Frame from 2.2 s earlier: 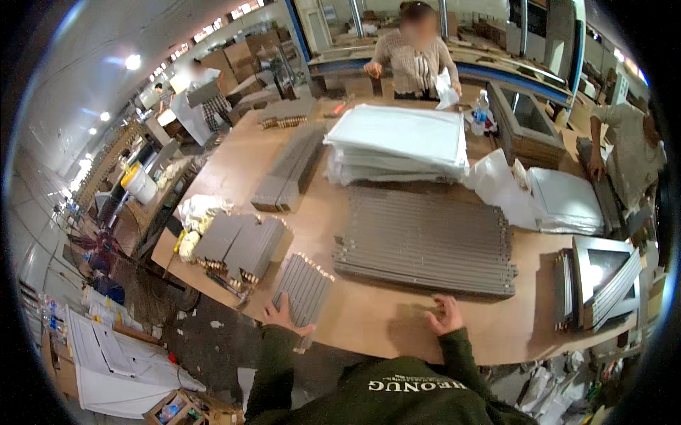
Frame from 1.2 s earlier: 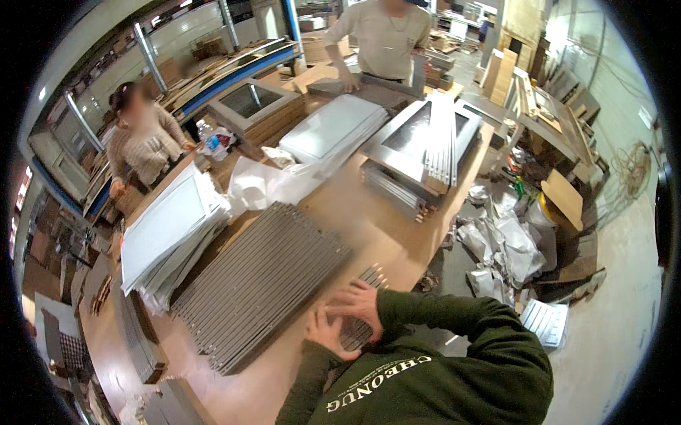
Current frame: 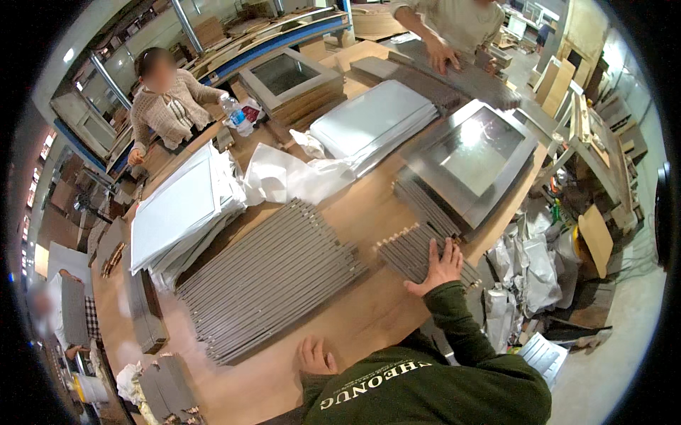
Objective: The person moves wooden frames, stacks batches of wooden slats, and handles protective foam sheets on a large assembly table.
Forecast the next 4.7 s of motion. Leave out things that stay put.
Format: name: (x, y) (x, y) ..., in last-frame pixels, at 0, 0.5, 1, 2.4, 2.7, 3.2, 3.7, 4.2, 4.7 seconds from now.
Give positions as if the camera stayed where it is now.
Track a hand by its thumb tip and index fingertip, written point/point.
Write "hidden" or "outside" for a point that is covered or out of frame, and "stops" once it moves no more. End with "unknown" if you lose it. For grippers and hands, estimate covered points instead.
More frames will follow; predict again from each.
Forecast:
batch of short grey wooden slats: (422, 260) (413, 248) (404, 241) (348, 200) stops
long grey wooden slat: hidden hidden hidden hidden (293, 316) (283, 324) (291, 328) (289, 331) (278, 340)
short grey slat with dowels: hidden hidden hidden hidden hidden hidden hidden (182, 377) (156, 354)
left hand: (329, 354)/(320, 340) (330, 356)/(321, 341) (366, 332)/(359, 315) (256, 387)/(251, 383) (235, 377)/(231, 372) (270, 346)/(260, 340) (188, 347)/(179, 345) (189, 381)/(181, 379) (158, 360)/(154, 355)
right hand: (412, 282)/(437, 239) (407, 278)/(438, 238) (435, 261)/(456, 250) (393, 217)/(400, 208) (356, 270)/(373, 245) (348, 272)/(358, 257) (366, 264)/(371, 257) (370, 279)/(373, 276) (350, 305)/(346, 292)

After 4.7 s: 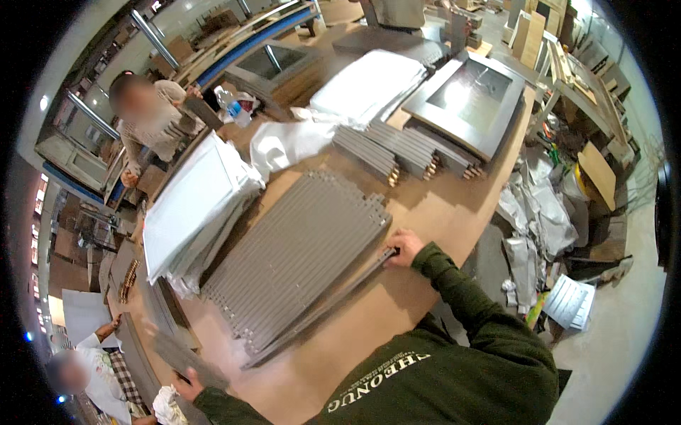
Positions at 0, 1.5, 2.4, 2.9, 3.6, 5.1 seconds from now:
long grey wooden slat: (322, 311) (327, 304) (317, 332) (316, 352) (316, 352) (341, 300)
short grey slat with dowels: (189, 360) (363, 246) (347, 269) (375, 252) (358, 244) (459, 211)
left hand: (194, 366)/(188, 362) (368, 258)/(359, 246) (359, 278)/(345, 261) (375, 262)/(366, 247) (368, 256)/(356, 238) (234, 190)/(231, 187)
right hand: (389, 261)/(382, 249) (390, 260)/(384, 248) (392, 260)/(389, 252) (420, 253)/(424, 236) (423, 245)/(426, 233) (434, 216)/(458, 198)

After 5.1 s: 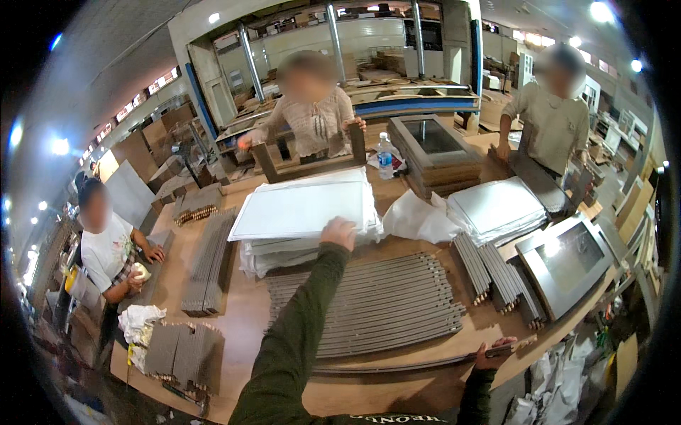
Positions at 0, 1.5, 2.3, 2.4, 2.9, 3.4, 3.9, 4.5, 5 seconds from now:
long grey wooden slat: (394, 368) (387, 366) (390, 365) (390, 365) (390, 364) (393, 363) (393, 363) (391, 363) (380, 359)
short grey slat with dowels: (507, 348) (509, 338) (508, 331) (508, 331) (508, 329) (509, 330) (509, 330) (508, 332) (502, 325)
white protective foam sheet: (301, 209) (299, 214) (295, 226) (294, 226) (293, 225) (295, 220) (296, 218) (296, 218) (284, 215)
left hand: (355, 229)/(353, 224) (328, 228)/(331, 226) (306, 272)/(290, 263) (304, 272)/(289, 264) (303, 271)/(294, 267) (303, 258)/(305, 255) (287, 258)/(291, 255) (296, 245)/(300, 247) (260, 221)/(263, 221)
right hand: (485, 343)/(512, 338) (484, 341)/(512, 336) (484, 332)/(517, 333) (484, 332)/(517, 333) (484, 332)/(517, 330) (485, 332)/(518, 332) (485, 331)/(517, 330) (484, 333)/(518, 332) (481, 327)/(511, 327)

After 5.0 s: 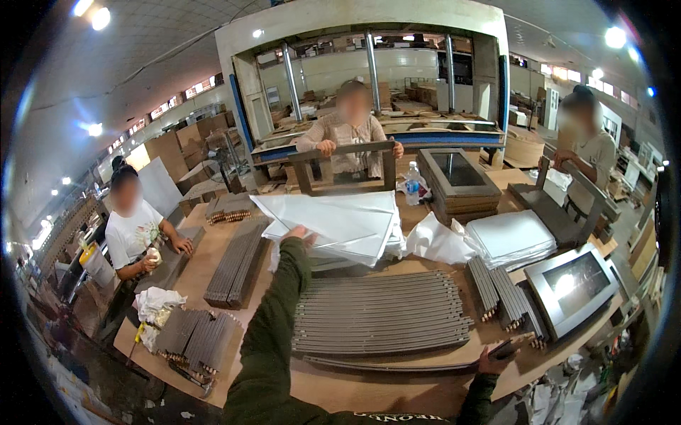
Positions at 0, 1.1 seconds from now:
white protective foam sheet: (325, 224) (432, 278)
left hand: (301, 227)/(303, 228) (364, 343)/(363, 340)
right hand: (489, 347)/(518, 348) (509, 296)/(478, 277)

